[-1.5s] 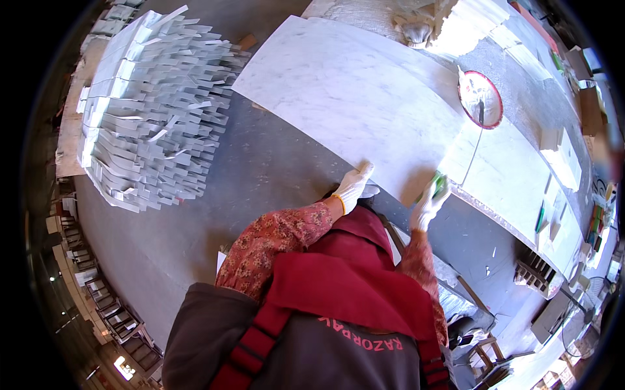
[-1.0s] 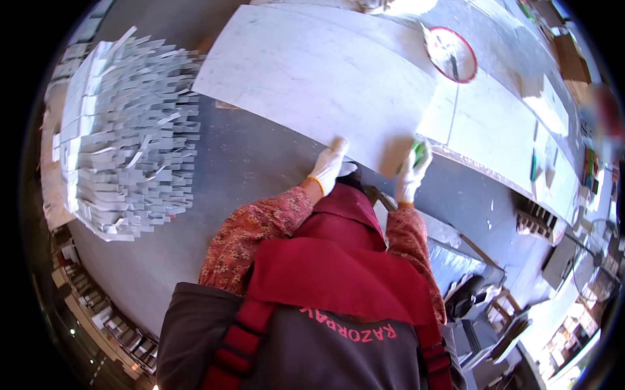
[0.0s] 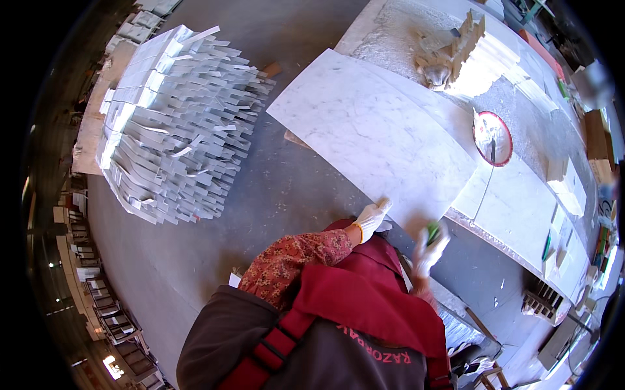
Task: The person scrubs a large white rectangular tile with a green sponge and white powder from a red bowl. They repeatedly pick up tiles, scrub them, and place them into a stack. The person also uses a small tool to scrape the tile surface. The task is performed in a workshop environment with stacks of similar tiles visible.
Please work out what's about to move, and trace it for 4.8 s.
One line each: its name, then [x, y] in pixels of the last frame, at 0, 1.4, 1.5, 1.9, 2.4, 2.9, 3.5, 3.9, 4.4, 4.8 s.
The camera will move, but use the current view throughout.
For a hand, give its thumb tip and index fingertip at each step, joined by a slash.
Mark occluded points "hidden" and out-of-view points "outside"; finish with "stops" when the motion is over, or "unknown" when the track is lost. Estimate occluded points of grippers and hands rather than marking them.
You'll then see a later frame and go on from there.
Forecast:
green sponge block: [433, 232] [431, 251] [424, 247] [424, 251] [425, 248] [448, 226] [416, 266] [382, 226] [361, 196] [384, 199]
left hand: [390, 199]/[389, 210] [422, 169]/[428, 148] [421, 160]/[428, 143] [422, 162]/[432, 145] [425, 165]/[433, 148] [427, 170]/[435, 150] [424, 168]/[439, 154] [428, 170]/[444, 160] [428, 170]/[445, 160] unknown
right hand: [426, 230]/[440, 223] [430, 252]/[438, 243] [422, 248]/[435, 239] [418, 244]/[435, 240] [416, 244]/[439, 241] [439, 220]/[460, 217] [419, 261]/[423, 263] [384, 216]/[391, 239] [353, 184]/[379, 206] [389, 193]/[399, 188]

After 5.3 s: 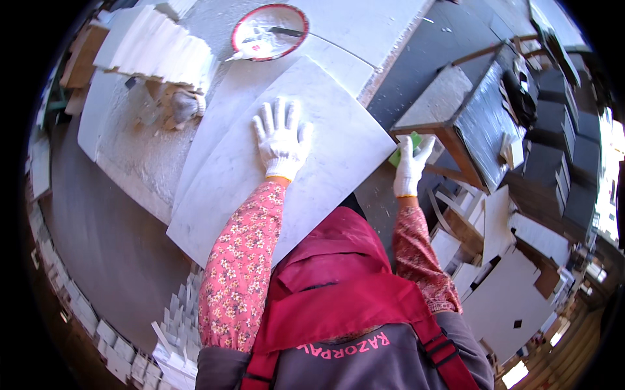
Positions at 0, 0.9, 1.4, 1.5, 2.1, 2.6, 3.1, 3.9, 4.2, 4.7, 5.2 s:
white marble tile: [275, 158] [268, 168] [278, 165] [270, 176] [292, 180] [364, 234] [393, 278] [405, 279] [409, 288] [418, 301] [442, 284]
green sponge block: [405, 148] [339, 20] stops
left hand: [307, 125]/[294, 103] [223, 136]/[203, 132] [215, 258]/[207, 259] [237, 276]/[228, 273] [187, 243]/[188, 235] [278, 208]/[271, 196] [415, 217]/[406, 211] [443, 229]/[438, 221] [446, 246]/[440, 237] [442, 270]/[436, 264] [467, 259]/[465, 256]
right hand: [411, 140]/[427, 138] [329, 51]/[333, 18] [350, 113]/[371, 90] [356, 111]/[375, 90] [389, 168]/[388, 173] [413, 282]/[408, 277] [399, 331]/[390, 327] [388, 330]/[380, 328] [395, 332]/[388, 331] [407, 337]/[405, 334] [426, 322]/[423, 317]

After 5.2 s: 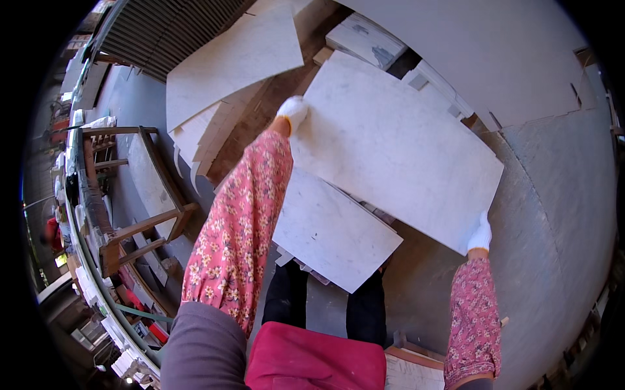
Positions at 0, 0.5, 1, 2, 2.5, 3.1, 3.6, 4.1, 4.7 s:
white marble tile: [393, 151] [402, 141] [395, 135] [395, 135] [395, 135] [395, 135] hidden hidden hidden
white marble tile with dark spots: [327, 226] [327, 226] [313, 217] [325, 232] [267, 287] [166, 347] [155, 351] [158, 343] [155, 344]
left hand: [306, 106]/[308, 105] [332, 85]/[325, 73] [242, 205]/[234, 198] [249, 170]/[247, 172] [171, 258]/[181, 260] [170, 382]/[177, 376] outside/[195, 387] [195, 387]/[202, 382] [184, 386]/outside
right hand: [485, 209]/[475, 207] [484, 200]/[478, 201] [437, 253]/[432, 256] [400, 293]/[393, 294] [349, 333]/[351, 330] [130, 318]/[143, 331] [111, 300]/[120, 303] [121, 305]/[125, 296] [114, 317]/[113, 312]

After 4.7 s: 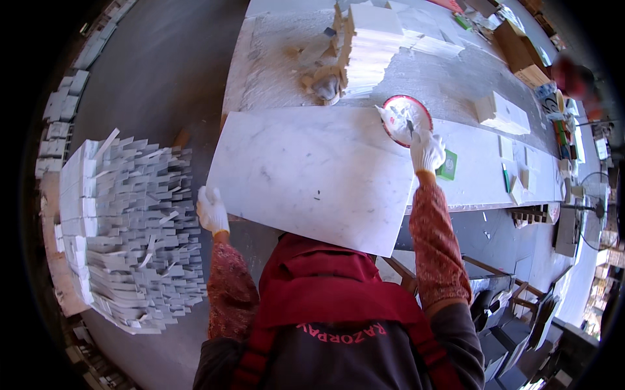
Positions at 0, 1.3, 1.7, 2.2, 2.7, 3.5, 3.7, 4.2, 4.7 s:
small metal scraper blade: [411, 129] [317, 216] [327, 179] [318, 202] [327, 182] [330, 181] [327, 184] stops
left hand: [216, 188]/[203, 186] [259, 185]/[256, 171] [271, 176]/[265, 160] stops
right hand: [418, 133]/[424, 136] [327, 224]/[327, 223] [340, 192]/[338, 181] [338, 211]/[329, 197] [338, 198]/[334, 183] [339, 199]/[338, 184] [335, 202]/[333, 185] stops

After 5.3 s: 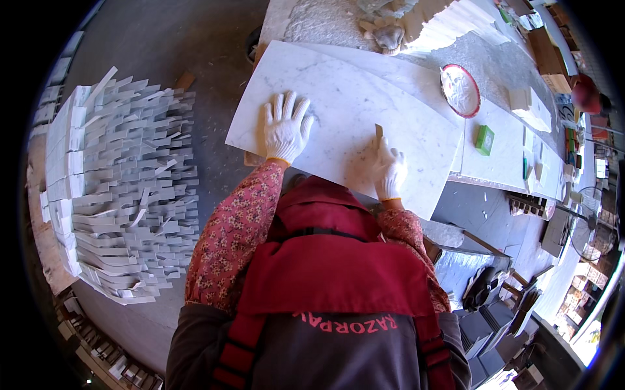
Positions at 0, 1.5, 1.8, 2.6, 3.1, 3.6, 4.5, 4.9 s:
small metal scraper blade: [379, 136] [357, 155] [375, 182] [372, 139] [371, 142] [370, 143] [340, 161] [326, 204]
left hand: [310, 117]/[305, 99] [311, 117]/[306, 98] [323, 107]/[318, 86] [273, 180]/[271, 166] [275, 182]/[273, 168] [275, 181]/[273, 166] [267, 192]/[266, 177] [285, 182]/[275, 157]
right hand: [379, 158]/[379, 141] [372, 171]/[369, 154] [384, 194]/[385, 183] [381, 159]/[377, 139] [381, 161]/[378, 140] [378, 163]/[375, 141] [368, 170]/[348, 155] [341, 215]/[339, 195]

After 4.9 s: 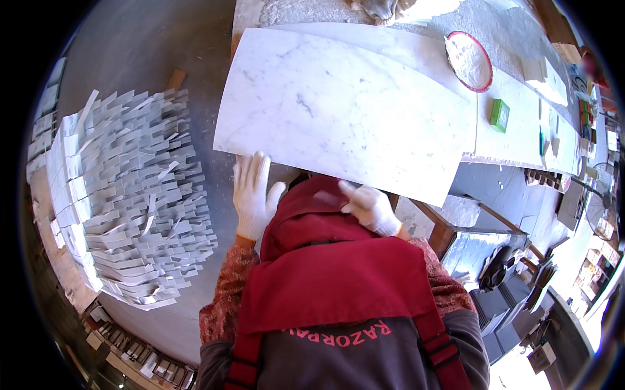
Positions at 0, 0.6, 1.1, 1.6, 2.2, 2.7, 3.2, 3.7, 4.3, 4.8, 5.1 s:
white marble tile with dark spots: [342, 111] [342, 111] [342, 111] [342, 111] [346, 114] [349, 111] [328, 127] [297, 142] [289, 137] [288, 131] [297, 134]
small metal scraper blade: [329, 199] [386, 185] [397, 191] [407, 198] [455, 170] [443, 166] [379, 210] [279, 257] [352, 54] [307, 21] [378, 35]
left hand: [281, 182]/[267, 157] [352, 198]/[367, 179] [260, 188]/[259, 174] [327, 127]/[323, 97] [383, 189]/[383, 188] [370, 186]/[371, 185] [290, 216]/[316, 212] [248, 249]/[265, 231] [230, 235]/[242, 221] [228, 223]/[241, 214] [209, 219]/[221, 209]
right hand: [347, 208]/[342, 188] [393, 196]/[395, 194] [336, 183]/[328, 166] [410, 205]/[402, 205] [458, 179]/[451, 179] [443, 177]/[436, 185] [372, 223]/[368, 222] [282, 253]/[280, 254] [366, 60]/[364, 61] [321, 20]/[322, 23] [389, 41]/[387, 52]

